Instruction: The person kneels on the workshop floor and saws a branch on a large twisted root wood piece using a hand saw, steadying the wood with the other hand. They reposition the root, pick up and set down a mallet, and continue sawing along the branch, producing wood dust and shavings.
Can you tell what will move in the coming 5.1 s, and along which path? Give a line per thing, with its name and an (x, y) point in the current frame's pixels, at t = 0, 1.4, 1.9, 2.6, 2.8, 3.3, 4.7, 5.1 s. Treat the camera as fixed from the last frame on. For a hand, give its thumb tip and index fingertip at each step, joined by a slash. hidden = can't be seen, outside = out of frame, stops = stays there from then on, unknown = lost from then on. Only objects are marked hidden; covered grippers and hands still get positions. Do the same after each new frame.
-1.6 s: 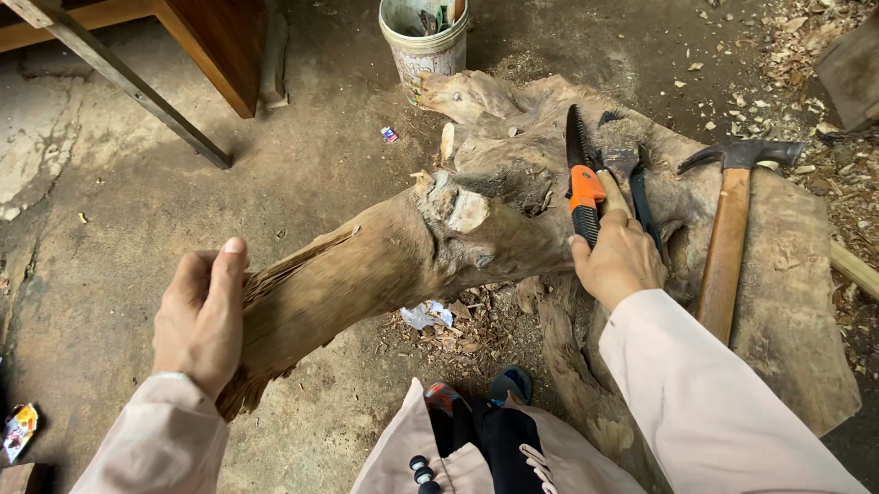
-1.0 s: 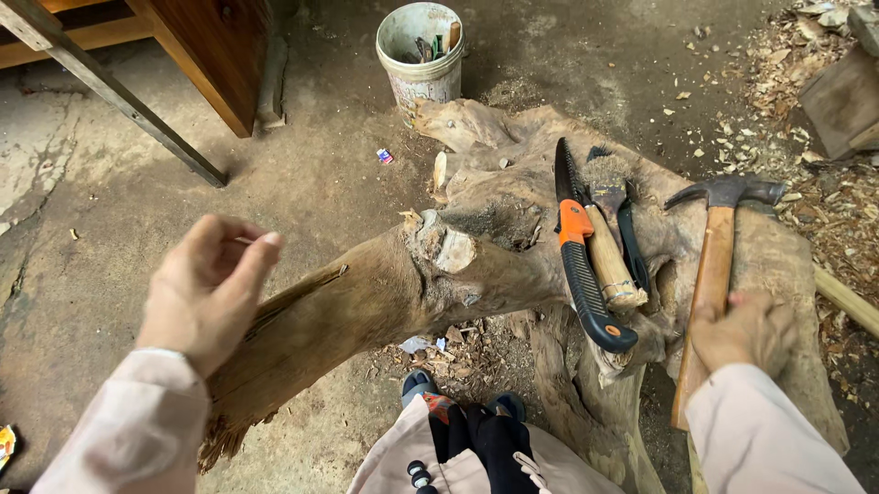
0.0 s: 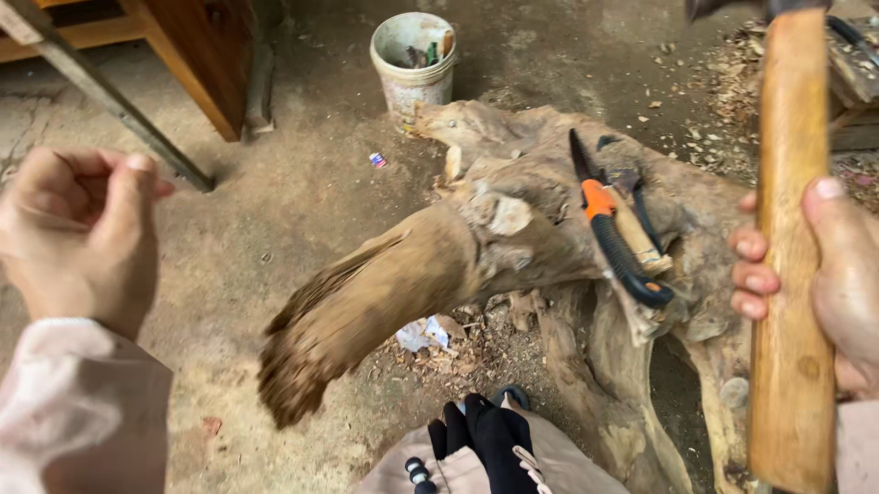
claw hammer with wooden handle: (794, 178) (698, 218) (705, 230) (588, 297) (675, 250) (682, 204) (673, 275) (569, 265)
left hand: (132, 165)/(127, 179) outside outside (23, 291)/(33, 320) outside outside (41, 191)/(75, 222) (102, 162)/(133, 207)
right hand: (826, 183)/(750, 207) (730, 167)/(676, 202) (709, 201)/(668, 227) (592, 277)/(592, 313) (681, 207)/(652, 249) (682, 150)/(654, 200) (676, 250)/(657, 282) (568, 229)/(553, 255)

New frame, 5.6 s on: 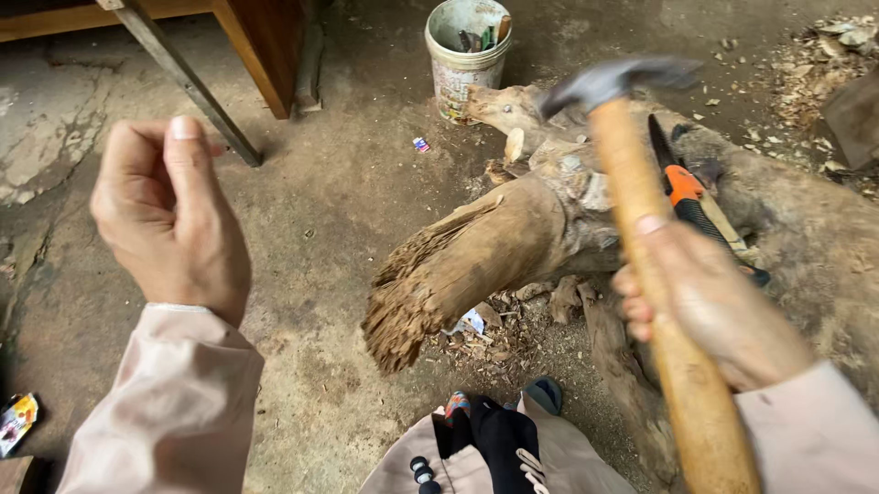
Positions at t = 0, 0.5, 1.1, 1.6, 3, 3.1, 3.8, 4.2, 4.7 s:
claw hammer with wooden handle: (657, 254) (748, 227) (679, 256) (849, 198) (786, 234) stops
orange and black folding hand saw: (683, 185) (683, 185) (683, 185) (683, 185) (687, 180) (689, 180) (794, 193) (653, 274) (628, 300)
left hand: (177, 122)/(202, 162) (119, 148)/(154, 193) (169, 93)/(202, 134) (516, 155)/(520, 146) (518, 140)/(521, 141) (525, 142)/(527, 140) (546, 136)/(545, 113) (466, 165)/(449, 146) (449, 207)/(432, 203)
right hand: (654, 222)/(631, 248) (738, 189)/(707, 222) (650, 222)/(643, 243) (834, 169)/(815, 188) (681, 223)/(709, 212) (691, 223)/(712, 216) (799, 269)/(778, 266) (692, 345)/(664, 349) (652, 363)/(638, 387)

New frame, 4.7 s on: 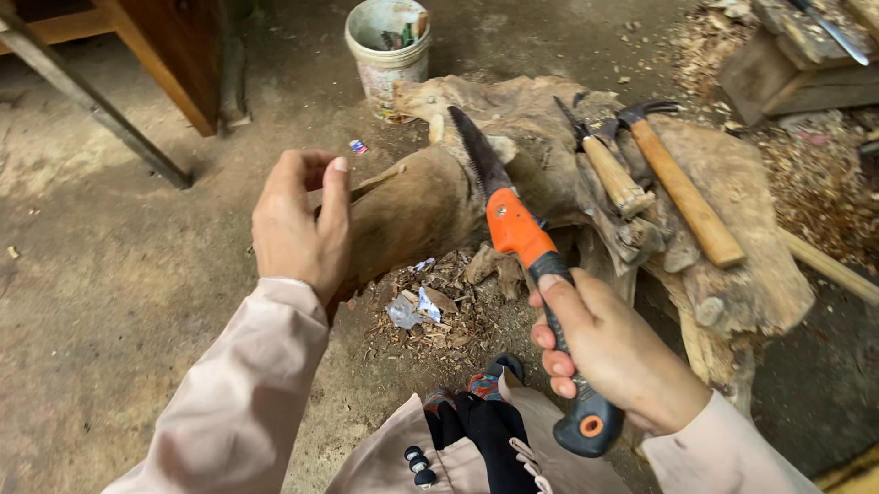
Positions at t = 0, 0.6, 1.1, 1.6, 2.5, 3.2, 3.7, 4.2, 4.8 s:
orange and black folding hand saw: (519, 231) (457, 181) (527, 241) (519, 209) (484, 154) (538, 247) (559, 248) (560, 244) (548, 239)
left hand: (339, 164)/(327, 166) (353, 153)/(338, 167) (348, 154)/(338, 171) (349, 150)/(340, 169) (361, 157)/(354, 171) (361, 162)/(349, 178) (359, 161)/(347, 178) (359, 160)/(348, 174) (366, 162)/(352, 173)
right hand: (550, 286)/(545, 313) (499, 216)/(499, 244) (563, 297)/(551, 311) (570, 285)/(574, 300) (531, 217)/(532, 241) (588, 325)/(588, 349) (618, 325)/(616, 350) (627, 319)/(626, 346) (617, 314)/(615, 337)

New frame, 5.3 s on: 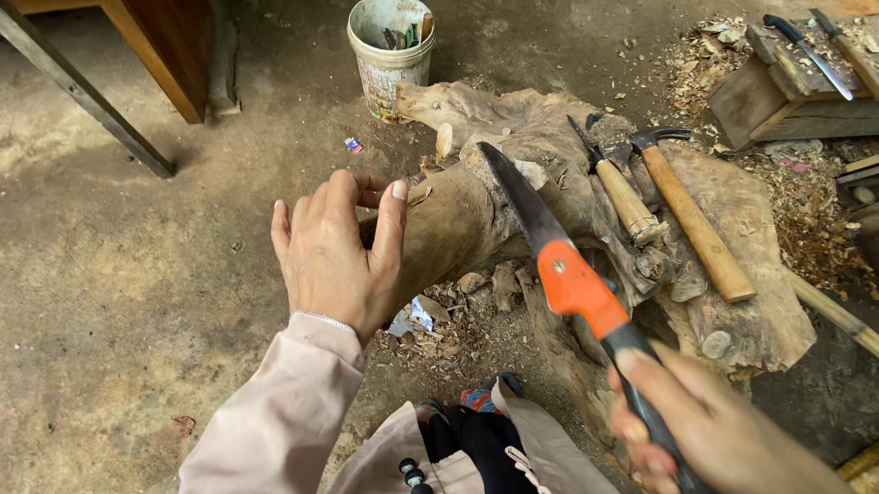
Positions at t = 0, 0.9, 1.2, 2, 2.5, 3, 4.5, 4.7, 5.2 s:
orange and black folding hand saw: (577, 287) (556, 260) (534, 217) (583, 303) (519, 248) (544, 259) (548, 249) (514, 210) (516, 211)
left hand: (401, 193)/(381, 201) (390, 189)/(372, 197) (403, 189)/(381, 198) (381, 184)/(367, 186) (533, 311)/(540, 328) (551, 285)/(577, 302) (556, 270)/(576, 294) (508, 210)/(530, 227) (513, 211)/(529, 225)
right hand: (622, 356)/(618, 375) (596, 332)/(596, 353) (557, 264)/(557, 296) (621, 370)/(618, 391) (558, 317)/(571, 298) (620, 382)/(622, 322) (644, 366)/(641, 321) (567, 297)/(577, 256) (575, 301)/(585, 256)

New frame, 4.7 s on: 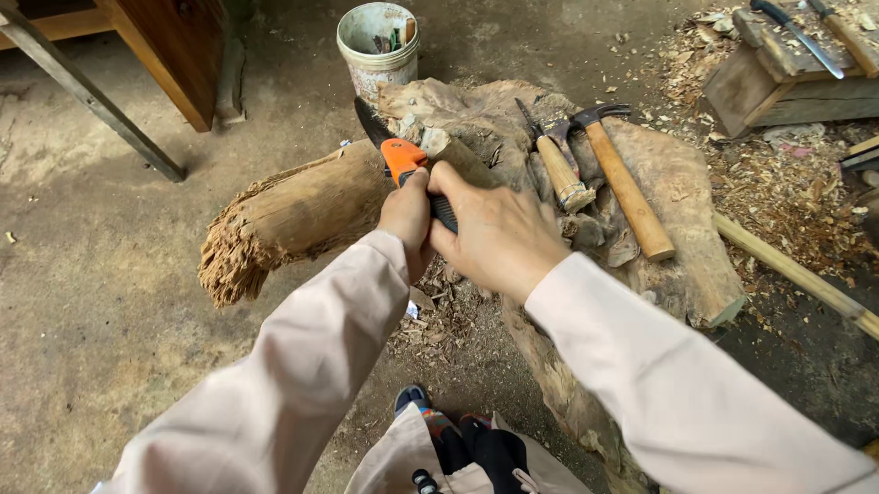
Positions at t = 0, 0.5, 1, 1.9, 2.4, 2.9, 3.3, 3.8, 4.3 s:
orange and black folding hand saw: (404, 161) (406, 161) (404, 156) (405, 154) (423, 168) (420, 165) (456, 195) (444, 178) (438, 193)
left hand: (420, 170)/(445, 187) (425, 171)/(446, 187) (419, 164)/(441, 190) (420, 168)/(446, 190) (447, 199)/(471, 228) (358, 194)/(354, 197) (260, 149)/(234, 155) (254, 149)/(238, 155) (264, 155)/(241, 156)
right hand: (422, 223)/(437, 189) (428, 225)/(440, 187) (429, 221)/(439, 186) (428, 214)/(440, 173) (463, 241)/(471, 193) (458, 244)/(458, 201) (501, 260)/(488, 216) (500, 245)/(497, 207) (474, 274)/(475, 231)

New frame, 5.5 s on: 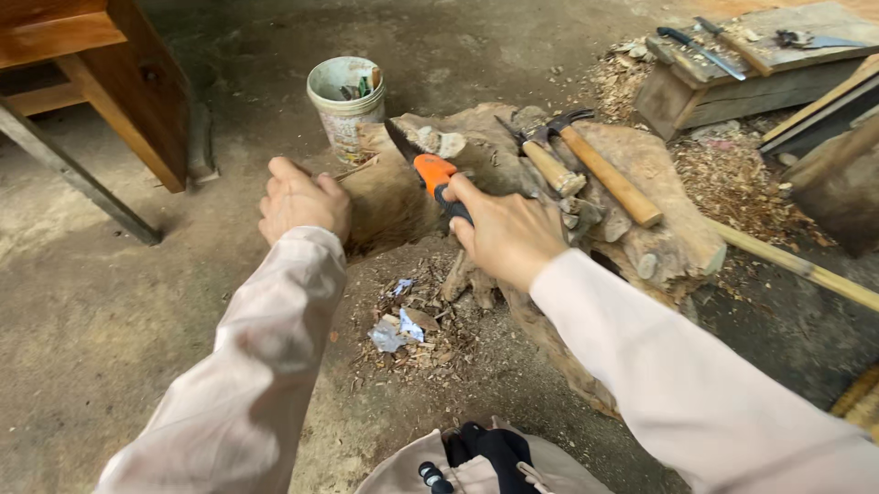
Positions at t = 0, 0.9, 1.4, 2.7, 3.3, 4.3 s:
orange and black folding hand saw: (435, 174) (457, 192) (446, 189) (443, 164) (456, 206) (468, 197)
right hand: (450, 227)/(444, 194) (502, 260)/(500, 237) (475, 253)/(477, 225) (477, 212)/(473, 177) (518, 273)/(521, 240) (517, 240)/(505, 262)

